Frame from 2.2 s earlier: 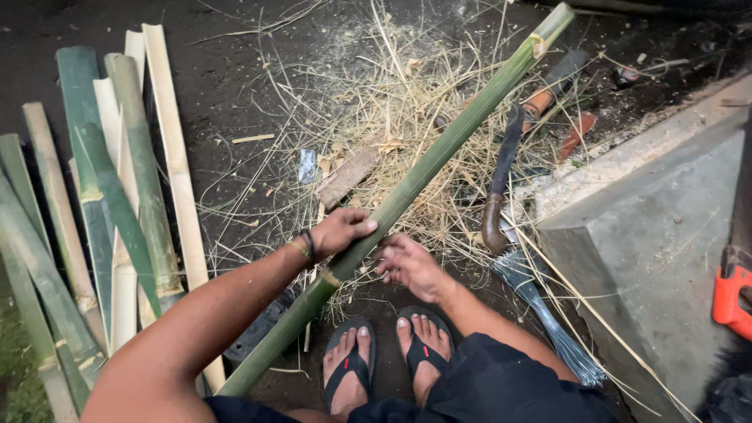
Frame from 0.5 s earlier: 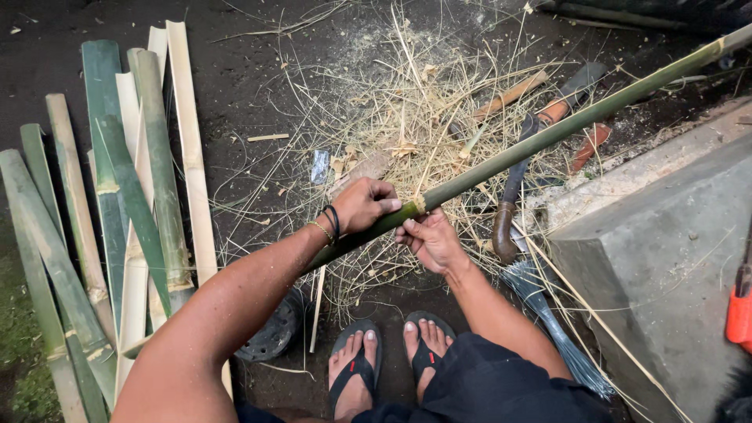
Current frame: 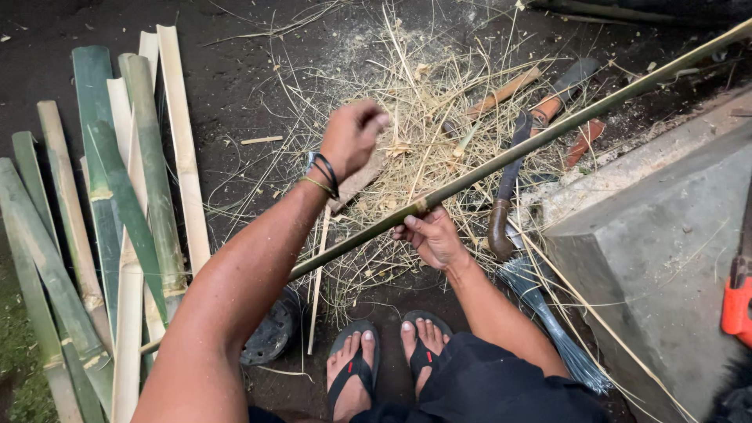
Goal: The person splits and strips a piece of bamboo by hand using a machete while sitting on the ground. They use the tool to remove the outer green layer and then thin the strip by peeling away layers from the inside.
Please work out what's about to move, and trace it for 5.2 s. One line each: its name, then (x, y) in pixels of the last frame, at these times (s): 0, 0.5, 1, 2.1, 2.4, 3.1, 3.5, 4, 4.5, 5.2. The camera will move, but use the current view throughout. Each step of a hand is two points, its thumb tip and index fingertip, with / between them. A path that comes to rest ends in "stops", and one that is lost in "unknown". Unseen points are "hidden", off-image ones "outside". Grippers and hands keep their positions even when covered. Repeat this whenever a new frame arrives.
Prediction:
long green split bamboo strip: (419, 207) (404, 202) (398, 202) (430, 188) (430, 189) (417, 179) (416, 186) (432, 180) (428, 176) (433, 167)
left hand: (390, 130)/(386, 125) (375, 245)/(370, 228) (384, 220)/(368, 204) (426, 213)/(418, 203) (423, 184)/(419, 184) (333, 237)/(331, 237) (336, 204)/(332, 212) (279, 266)/(277, 244) (237, 222)/(228, 234) (281, 257)/(279, 253)
right hand: (410, 218)/(409, 210) (416, 210)/(412, 183) (407, 204)/(415, 181) (437, 195)/(450, 177) (440, 194)/(450, 181) (453, 167)/(453, 159) (395, 202)/(397, 198) (406, 200)/(409, 193) (401, 194)/(403, 188) (416, 178)/(412, 174)

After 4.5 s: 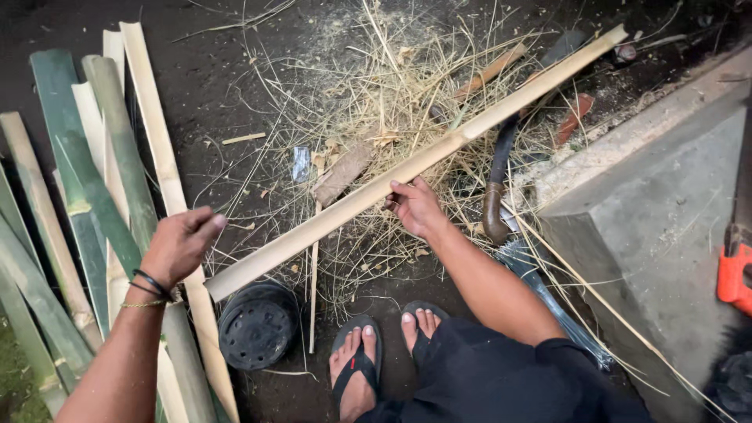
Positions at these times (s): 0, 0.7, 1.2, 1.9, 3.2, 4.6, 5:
long green split bamboo strip: (421, 162) (418, 158) (424, 157) (437, 153) outside (303, 271) (110, 360)
left hand: (224, 219)/(216, 231) (271, 253)/(269, 250) (247, 231)/(241, 233) (360, 209)/(353, 204) outside (229, 360)/(219, 346) outside
right hand: (394, 182)/(395, 176) (408, 165)/(404, 161) (400, 172)/(404, 163) (400, 198)/(405, 177) outside (444, 97)/(458, 96) (407, 105)/(416, 92)

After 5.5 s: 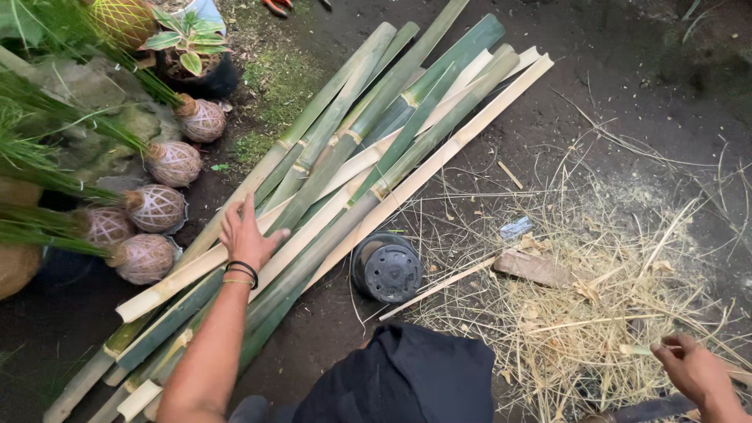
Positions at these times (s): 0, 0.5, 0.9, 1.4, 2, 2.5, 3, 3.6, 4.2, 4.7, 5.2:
long green split bamboo strip: (315, 186) (315, 191) (315, 191) (315, 191) (315, 191) (315, 191) (315, 191) (315, 191) (315, 191) (315, 191) (335, 219)
left hand: (285, 237)/(251, 197) (391, 201)/(404, 195) (444, 221)/(446, 221) (374, 194)/(364, 160) (375, 184)/(365, 137) outside outside outside outside (466, 287)/(462, 269) (323, 257)/(296, 219)
right hand: (645, 336)/(664, 334) (635, 324)/(645, 316) (636, 347)/(651, 345) (626, 337)/(635, 333) (640, 354)/(653, 350) (729, 421)/(745, 412) outside outside outside outside outside

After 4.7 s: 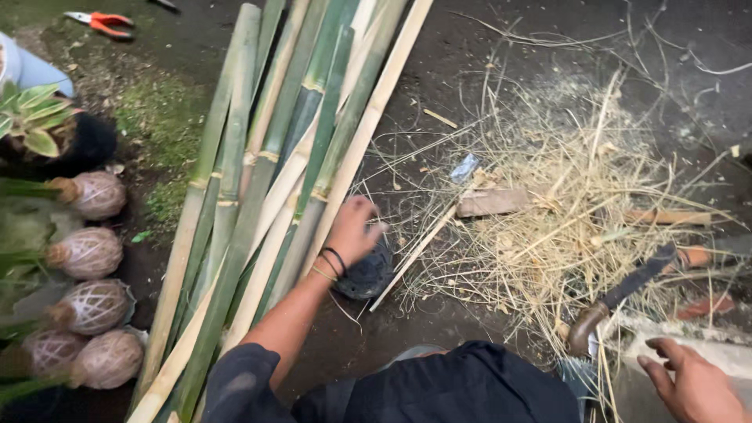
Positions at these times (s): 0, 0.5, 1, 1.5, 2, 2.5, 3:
long green split bamboo strip: (249, 217) (225, 229) (260, 220) (261, 223) (242, 226) (216, 259) (216, 259)
pale split bamboo strip: (282, 188) (282, 188) (280, 208) (281, 214) (273, 206) (281, 225) (281, 225)
left hand: (384, 235)/(374, 219) (241, 266)/(192, 243) (262, 272)/(236, 256) (268, 268)/(245, 246) (245, 283)/(220, 262) (214, 309)/(194, 293) (297, 266)/(295, 244)
right hand: (648, 365)/(659, 350) (583, 317)/(584, 306) (566, 289)/(573, 279) (572, 300)/(577, 290) (596, 321)/(600, 311) (577, 298)/(581, 285) (587, 308)/(590, 294)

